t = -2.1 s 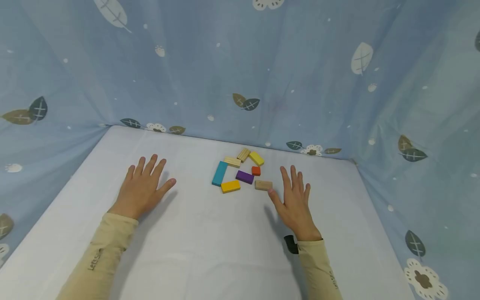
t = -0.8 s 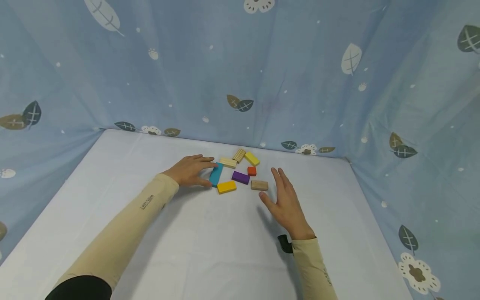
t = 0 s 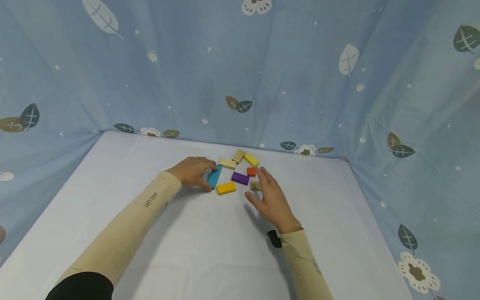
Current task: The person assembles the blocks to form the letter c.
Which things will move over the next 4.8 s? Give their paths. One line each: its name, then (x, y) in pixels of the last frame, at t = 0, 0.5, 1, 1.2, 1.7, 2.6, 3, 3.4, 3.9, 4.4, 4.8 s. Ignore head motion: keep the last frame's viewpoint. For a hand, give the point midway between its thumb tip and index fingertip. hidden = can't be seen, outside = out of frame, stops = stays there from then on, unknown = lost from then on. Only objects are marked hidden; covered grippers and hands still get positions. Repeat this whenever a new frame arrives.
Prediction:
long teal block: (215, 176) (203, 180) (194, 185) (187, 189) (182, 196) stops
orange-yellow block: (226, 188) (226, 188) (226, 188) (226, 188) (223, 188) (221, 188) (219, 183) (207, 180) (200, 177) stops
left hand: (212, 180) (201, 184) (192, 189) (185, 193) (179, 201) stops
right hand: (249, 181) (234, 184) (225, 188) (223, 191) (221, 191) (219, 189) (215, 184) (203, 180) (196, 177) stops

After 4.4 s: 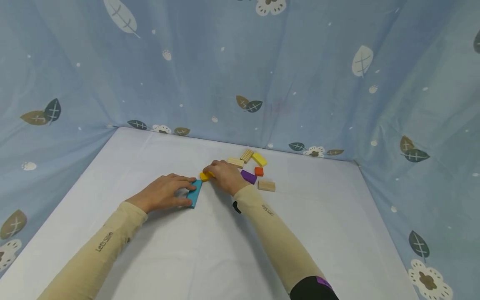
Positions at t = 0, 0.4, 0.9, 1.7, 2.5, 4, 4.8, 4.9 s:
left hand: (190, 197) (190, 197) (190, 197) (191, 196) (199, 188) (199, 188) unknown
right hand: (203, 176) (203, 175) (203, 175) (218, 175) (239, 178) (245, 178) stops

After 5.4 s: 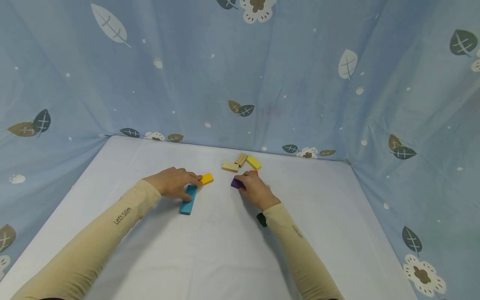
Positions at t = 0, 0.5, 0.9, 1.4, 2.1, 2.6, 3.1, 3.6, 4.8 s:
purple block: (238, 184) (238, 185) (237, 184) (228, 188) (213, 203) (207, 211) (200, 216) (197, 221) (194, 223)
right hand: (235, 185) (235, 185) (233, 184) (222, 189) (206, 204) (200, 213) (193, 219) (189, 224) (190, 219)

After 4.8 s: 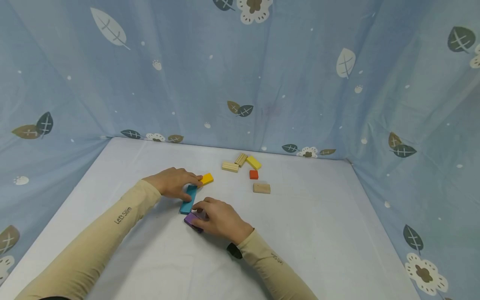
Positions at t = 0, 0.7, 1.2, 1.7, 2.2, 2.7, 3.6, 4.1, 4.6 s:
right hand: (190, 219) (214, 184) (241, 163) (249, 162) stops

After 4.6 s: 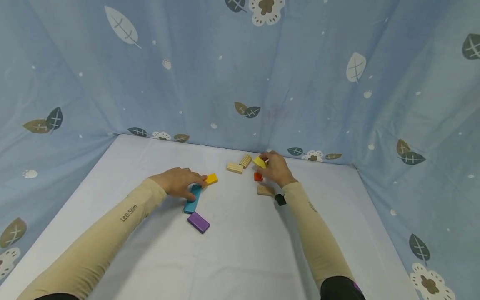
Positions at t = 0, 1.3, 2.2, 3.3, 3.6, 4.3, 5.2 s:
light yellow block: (259, 163) (239, 169) (228, 178) stops
right hand: (256, 165) (236, 172) (224, 179) (223, 180) (223, 180) (227, 178) (235, 168)

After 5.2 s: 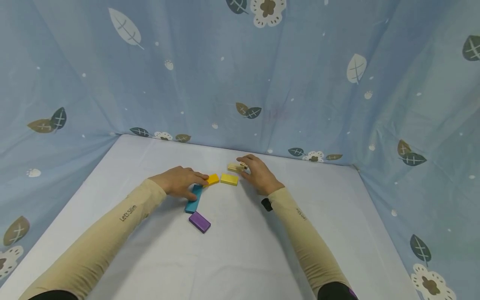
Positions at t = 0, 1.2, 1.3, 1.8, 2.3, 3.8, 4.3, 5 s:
plain wooden block: (235, 167) (234, 167) (234, 167) (234, 167) (235, 167) (243, 168) (239, 179) (237, 200)
right hand: (237, 168) (233, 167) (233, 168) (233, 169) (233, 169) (240, 169) (236, 181) (232, 204)

